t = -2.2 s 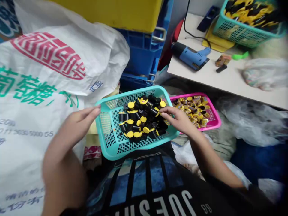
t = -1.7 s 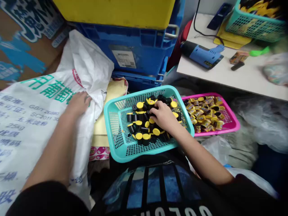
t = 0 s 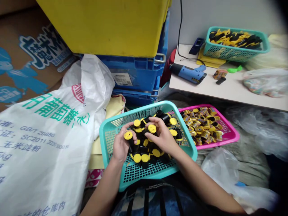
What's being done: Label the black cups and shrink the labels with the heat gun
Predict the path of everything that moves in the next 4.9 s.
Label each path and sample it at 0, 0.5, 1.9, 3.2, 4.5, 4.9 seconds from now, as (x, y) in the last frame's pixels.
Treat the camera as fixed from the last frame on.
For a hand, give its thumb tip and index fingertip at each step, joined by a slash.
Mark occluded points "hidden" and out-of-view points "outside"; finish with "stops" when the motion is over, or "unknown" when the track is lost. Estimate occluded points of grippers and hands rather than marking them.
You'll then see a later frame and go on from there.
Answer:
black cup with yellow lid: (129, 138) (131, 139) (122, 146) hidden hidden hidden
black cup with yellow lid: (152, 130) (157, 132) (160, 131) (165, 142) (163, 141) (169, 145)
yellow printed label sleeve: hidden hidden hidden hidden (153, 143) (158, 154)
yellow printed label sleeve: hidden hidden hidden hidden (146, 141) (151, 156)
left hand: (126, 130)/(134, 125) (132, 137)/(135, 125) (123, 141)/(123, 132) (145, 128)/(142, 129) (150, 145)/(142, 134) (137, 144)/(135, 138)
right hand: (146, 133)/(148, 120) (156, 132)/(152, 121) (161, 129)/(157, 123) (161, 142)/(161, 139) (158, 139)/(155, 139) (160, 148)/(155, 150)

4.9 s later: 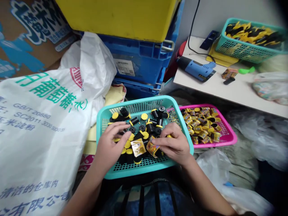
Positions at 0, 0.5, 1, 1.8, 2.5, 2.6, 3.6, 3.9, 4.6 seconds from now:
black cup with yellow lid: (166, 139) (156, 137) (157, 134) (159, 125) (153, 136) (153, 136) (164, 127) (159, 134) (163, 130)
yellow printed label sleeve: (153, 147) (146, 134) (146, 136) (142, 132) (140, 132) (140, 133) (136, 129) stops
yellow printed label sleeve: (138, 148) (138, 148) (138, 148) (138, 148) (138, 148) (138, 148) (138, 148) (141, 144) (146, 136)
left hand: (133, 134)/(132, 129) (145, 137)/(140, 125) (143, 139)/(142, 121) (138, 127)/(137, 125) (136, 126)/(138, 124) (137, 126)/(138, 124) (146, 144)/(138, 145) (145, 144)/(145, 147) (146, 136)/(137, 121)
right hand: (156, 140)/(151, 142) (152, 131)/(145, 130) (146, 135)/(145, 133) (164, 129)/(160, 119) (154, 138)/(152, 131) (154, 139)/(151, 132) (162, 126)/(162, 120) (151, 137)/(151, 127) (162, 129)/(157, 117)

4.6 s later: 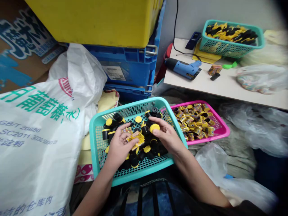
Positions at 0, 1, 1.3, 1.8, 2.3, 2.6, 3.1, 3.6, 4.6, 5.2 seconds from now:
black cup with yellow lid: (154, 130) (157, 132) (152, 135) (154, 125) (142, 138) (140, 138) (134, 144) (137, 145) (134, 149) (135, 145)
yellow printed label sleeve: (137, 139) (143, 132) (138, 131) (124, 137) (127, 144) (129, 143) (129, 146) (132, 147) (130, 149) (128, 145)
left hand: (139, 139)/(130, 124) (131, 149)/(138, 149) (143, 134)/(134, 125) (124, 134)/(122, 134) (129, 137)/(132, 135) (134, 139)/(136, 134) (140, 148)/(138, 139) (145, 150)/(141, 139) (140, 151)/(139, 143) (130, 143)/(132, 135)
right hand: (153, 130)/(149, 119) (146, 131)/(148, 135) (142, 133)/(145, 137) (158, 122)/(153, 122) (144, 142)/(144, 133) (140, 143)/(141, 134) (141, 140)/(133, 137) (145, 141)/(138, 136) (140, 148)/(135, 136) (137, 162)/(133, 135)

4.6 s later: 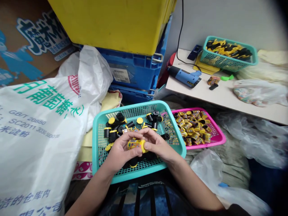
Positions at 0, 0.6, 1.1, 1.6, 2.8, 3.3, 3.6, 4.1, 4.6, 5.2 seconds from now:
black cup with yellow lid: (137, 146) (137, 143) (194, 123) hidden hidden hidden hidden hidden hidden hidden
yellow printed label sleeve: (134, 145) (132, 142) (192, 124) hidden hidden hidden hidden hidden hidden hidden
black cup with yellow lid: hidden hidden hidden hidden (146, 119) (140, 125) (140, 125) (138, 128) (132, 133) (133, 132)
yellow printed label sleeve: hidden hidden (135, 133) (131, 134) (125, 127) (130, 132) stops
left hand: (142, 148)/(141, 141) (134, 140)/(135, 133) (125, 121)/(127, 118) (128, 124)/(129, 126) (125, 124)/(124, 124) (128, 125)/(132, 127) (126, 124)/(132, 127) (128, 126)/(132, 125) (138, 139)/(133, 129) (129, 132)/(131, 128)
right hand: (143, 145)/(137, 135) (139, 158)/(136, 133) (196, 123)/(202, 122) (135, 131)/(138, 129) (144, 118)/(145, 113) (144, 124)/(142, 121) (143, 126)/(142, 120) (139, 134)/(140, 125) (138, 132)/(129, 125) (140, 136)/(132, 124)

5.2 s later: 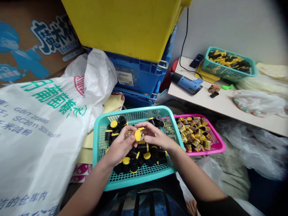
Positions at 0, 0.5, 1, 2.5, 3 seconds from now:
white woven sack: (47, 126) (47, 126) (47, 126) hidden (90, 89)
black cup with yellow lid: (137, 136) (203, 125) hidden hidden hidden
yellow printed label sleeve: (134, 136) (200, 126) hidden hidden hidden
left hand: (134, 136)/(135, 132) (136, 131)/(135, 121) (127, 126)/(127, 121) unknown
right hand: (145, 140)/(136, 127) (203, 125)/(201, 122) (180, 118)/(177, 117) (185, 111)/(178, 116) (212, 87)/(217, 84)

